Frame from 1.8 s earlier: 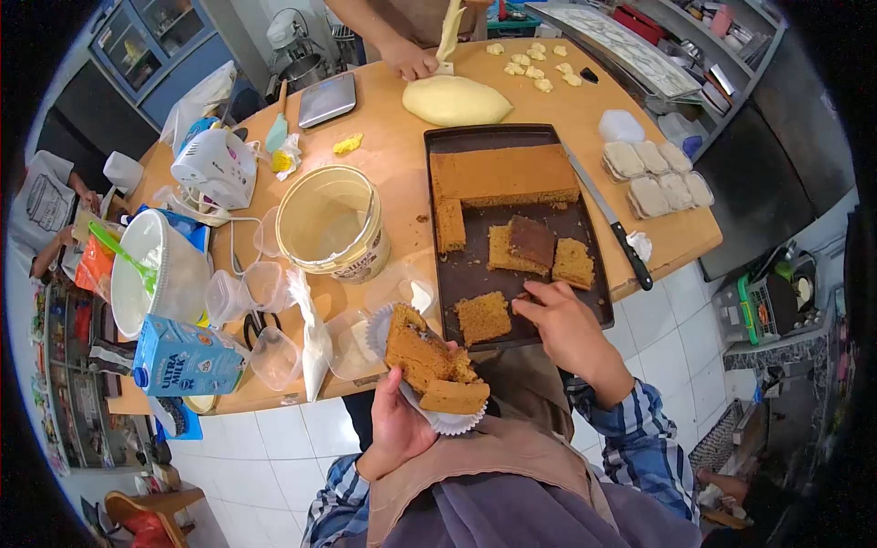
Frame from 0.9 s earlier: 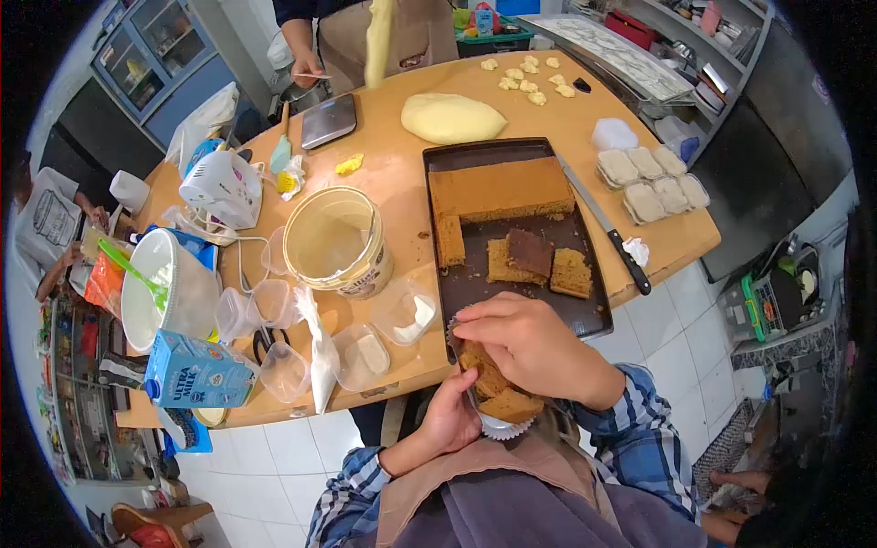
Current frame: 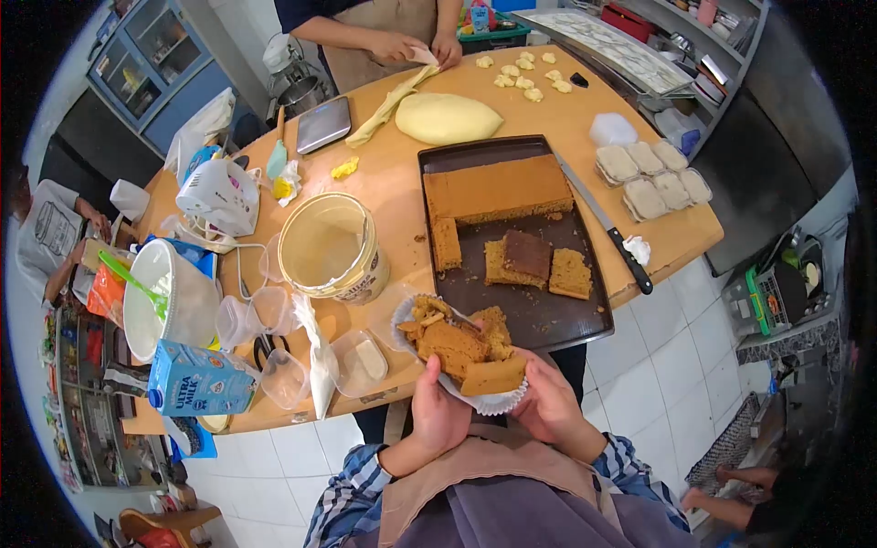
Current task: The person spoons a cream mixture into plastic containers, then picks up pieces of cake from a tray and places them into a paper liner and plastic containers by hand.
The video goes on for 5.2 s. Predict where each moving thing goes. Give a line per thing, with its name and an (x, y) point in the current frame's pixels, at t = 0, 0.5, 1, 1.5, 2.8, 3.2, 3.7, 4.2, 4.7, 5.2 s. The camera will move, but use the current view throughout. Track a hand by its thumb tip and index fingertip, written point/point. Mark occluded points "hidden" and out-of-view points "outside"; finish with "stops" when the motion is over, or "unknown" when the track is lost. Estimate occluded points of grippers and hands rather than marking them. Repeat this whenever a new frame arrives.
white paper liner with cake scraps: (462, 356) (481, 368) (516, 364) (422, 428) (160, 439) (159, 431) hidden hidden hidden hidden
left hand: (426, 353)/(457, 321) (451, 385)/(482, 355) (445, 408)/(459, 362) (338, 446)/(364, 421) (160, 455)/(161, 444) (155, 459)/(170, 446) (191, 512)/(182, 494) (440, 434)/(433, 418) (532, 376)/(521, 330) (476, 386)/(463, 351)
right hand: (527, 361)/(496, 345) (544, 375)/(513, 353) (585, 370)/(550, 351) (446, 422)/(423, 413) (385, 440)/(374, 408) (389, 430)/(380, 407) (416, 414)/(390, 399) (467, 396)/(451, 390) (547, 315)/(550, 305) (550, 346)/(552, 336)

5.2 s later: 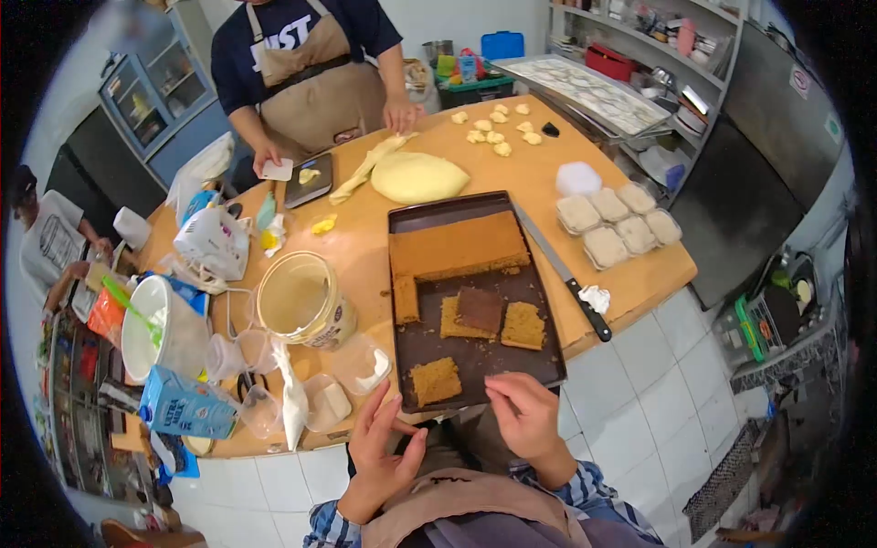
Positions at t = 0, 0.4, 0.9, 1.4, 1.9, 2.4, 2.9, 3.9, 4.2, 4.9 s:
left hand: (417, 427)/(400, 396) (411, 445)/(398, 418) (347, 433)/(324, 405) (381, 423)/(365, 388) (332, 399)/(314, 375) (293, 422)/(263, 397) (259, 424)/(229, 405) (278, 440)/(231, 406) (272, 439)/(228, 407) (210, 452)/(198, 449)
right hand: (489, 394)/(489, 385) (507, 398)/(509, 390) (595, 330)/(602, 315) (589, 323)/(597, 307) (585, 306)/(586, 301) (469, 340)/(469, 331) (395, 376)/(387, 363) (374, 332)/(361, 314) (369, 341)/(353, 321) (366, 331)/(352, 309)

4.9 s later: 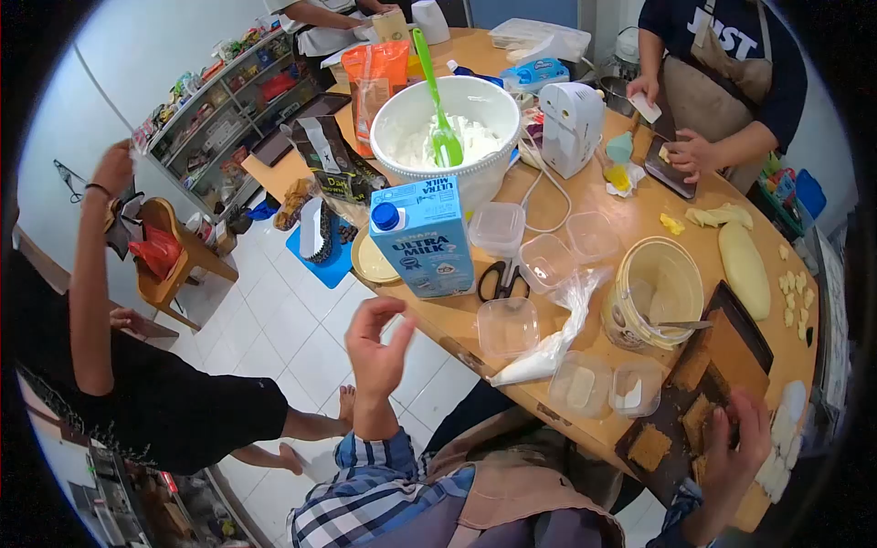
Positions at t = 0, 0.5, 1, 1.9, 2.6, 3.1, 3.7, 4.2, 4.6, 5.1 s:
clear square plastic container: (508, 327) (508, 327) (508, 327) (508, 327) (507, 329) (513, 325) (514, 321) (553, 305) (604, 297) (616, 301)
metal spoon: (681, 325) (681, 325) (681, 325) (675, 325) (667, 309) (656, 307) (686, 293) (698, 279) (707, 273) (709, 272)
left hand: (417, 320)/(402, 302) (498, 388)/(479, 315) (511, 395)/(493, 313) (513, 396)/(503, 312) (509, 370)/(488, 300) (511, 359)/(492, 296) (522, 349)/(492, 286) (561, 350)/(526, 265) (610, 342)/(585, 256) (617, 345)/(598, 260)
right hand: (723, 419)/(735, 397) (733, 363)/(745, 330) (730, 342)/(740, 312) (706, 323)/(709, 314) (692, 298)/(689, 300) (672, 313)/(675, 309) (732, 312)/(726, 316) (748, 297)/(744, 307) (758, 291)/(754, 299) (760, 290)/(758, 302)

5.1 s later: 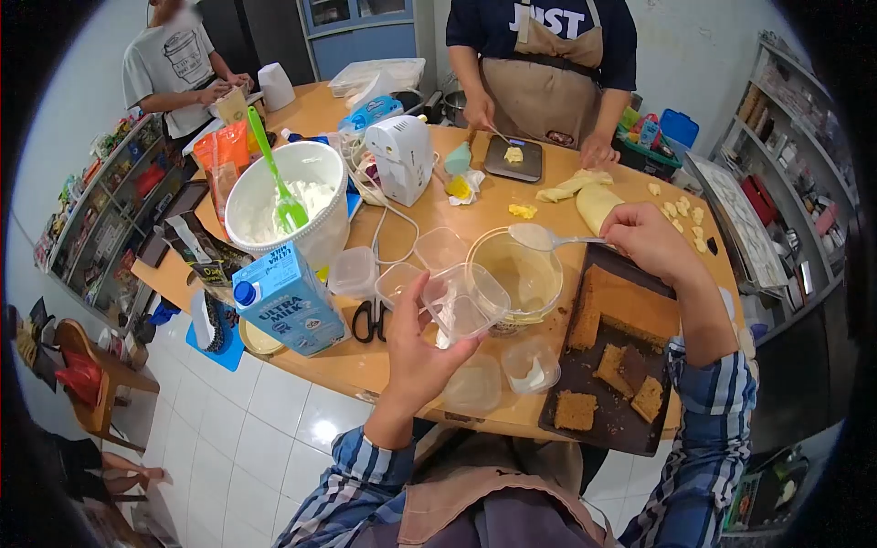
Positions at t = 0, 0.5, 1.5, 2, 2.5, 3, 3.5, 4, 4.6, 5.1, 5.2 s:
clear square plastic container: (465, 300) (475, 304) (482, 318) (483, 327) (482, 339) (489, 346) (487, 351) (486, 356) (488, 356) (483, 362) (483, 364)
metal spoon: (554, 240) (551, 240) (510, 309) (502, 325) (512, 344) (507, 351) (511, 344) (515, 355) (513, 359) (513, 362) (510, 369)
left hand: (478, 336)/(428, 271) (486, 338)/(438, 273) (493, 357)/(448, 286) (496, 369)/(444, 295) (494, 382)/(443, 306) (499, 390)/(454, 310) (496, 396)/(455, 314) (492, 401)/(450, 329) (491, 391)/(453, 332) (488, 402)/(454, 334) (487, 401)/(456, 336)
right hand: (608, 233)/(612, 244) (609, 231)/(612, 244) (573, 331)/(570, 312) (569, 359)/(563, 345) (571, 374)/(567, 364) (566, 381)/(562, 368) (569, 382)/(566, 363) (580, 396)/(575, 382) (573, 394)/(563, 380) (571, 403)/(569, 384) (562, 408)/(560, 391)

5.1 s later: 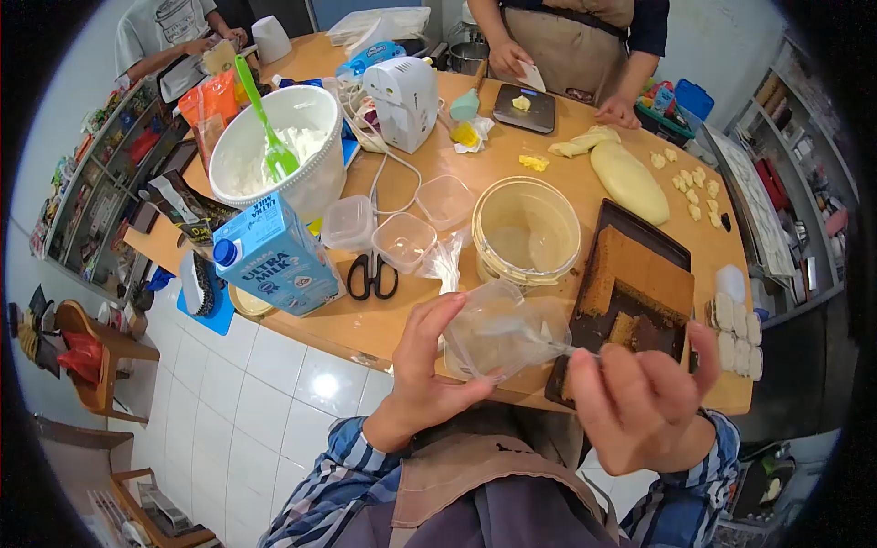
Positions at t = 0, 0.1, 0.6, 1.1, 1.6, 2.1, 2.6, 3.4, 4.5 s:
metal spoon: (532, 336) (527, 343) (525, 340) (522, 340) (527, 333) (521, 336) (516, 344) (533, 357) (547, 300)
left hand: (495, 375)/(461, 296) (495, 374)/(463, 299) (491, 377)/(463, 301) (493, 376)/(464, 299) (501, 380)/(456, 288) (493, 386)/(463, 298) (497, 395)/(463, 304) (502, 380)/(445, 322) (499, 354)/(440, 295)
right hand: (595, 388)/(595, 367) (584, 393)/(583, 373) (576, 390)/(577, 365) (573, 383)/(575, 362) (584, 383)/(586, 360) (577, 383)/(576, 369) (581, 392)/(578, 378) (593, 391)/(580, 383) (622, 357)/(620, 327)

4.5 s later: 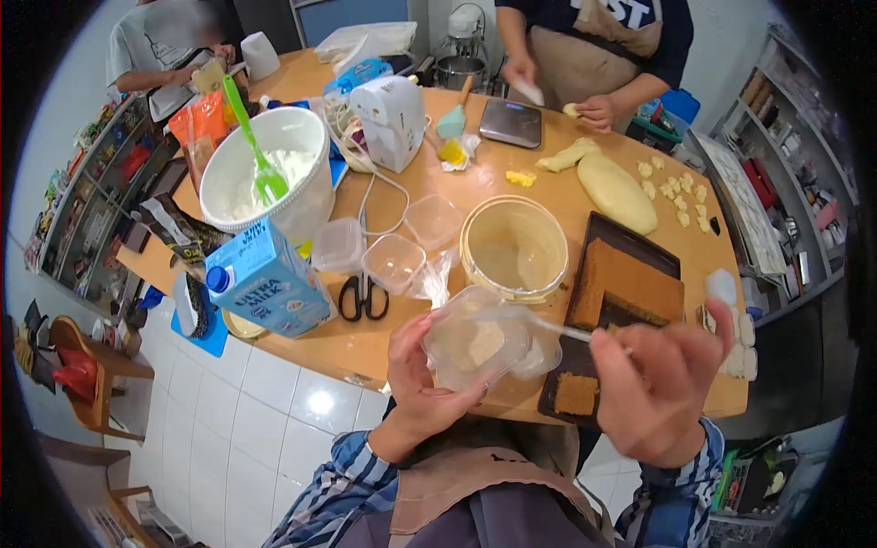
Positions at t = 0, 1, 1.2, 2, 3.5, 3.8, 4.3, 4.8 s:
clear square plastic container: (476, 338) (449, 359) (517, 387) (578, 411) (569, 409) (574, 418) stops
metal spoon: (534, 321) (545, 268) stops
crumpled white tissue: (699, 376) (699, 376) (699, 376) (703, 391) (634, 383) (605, 385) (604, 391) (607, 394)
left hand: (489, 373)/(429, 319) (470, 391)/(400, 319) (528, 426)/(478, 339) (568, 450)/(573, 380) (556, 439)/(561, 385) (560, 444)/(564, 393) (566, 442)/(571, 392) (563, 445)/(572, 396)
right hand: (609, 375)/(605, 347) (698, 344)/(700, 322) (712, 390)/(713, 376) (702, 400)/(713, 391) (633, 391)/(636, 378) (605, 395)/(612, 385) (609, 397)/(606, 382) (609, 402)/(612, 388)

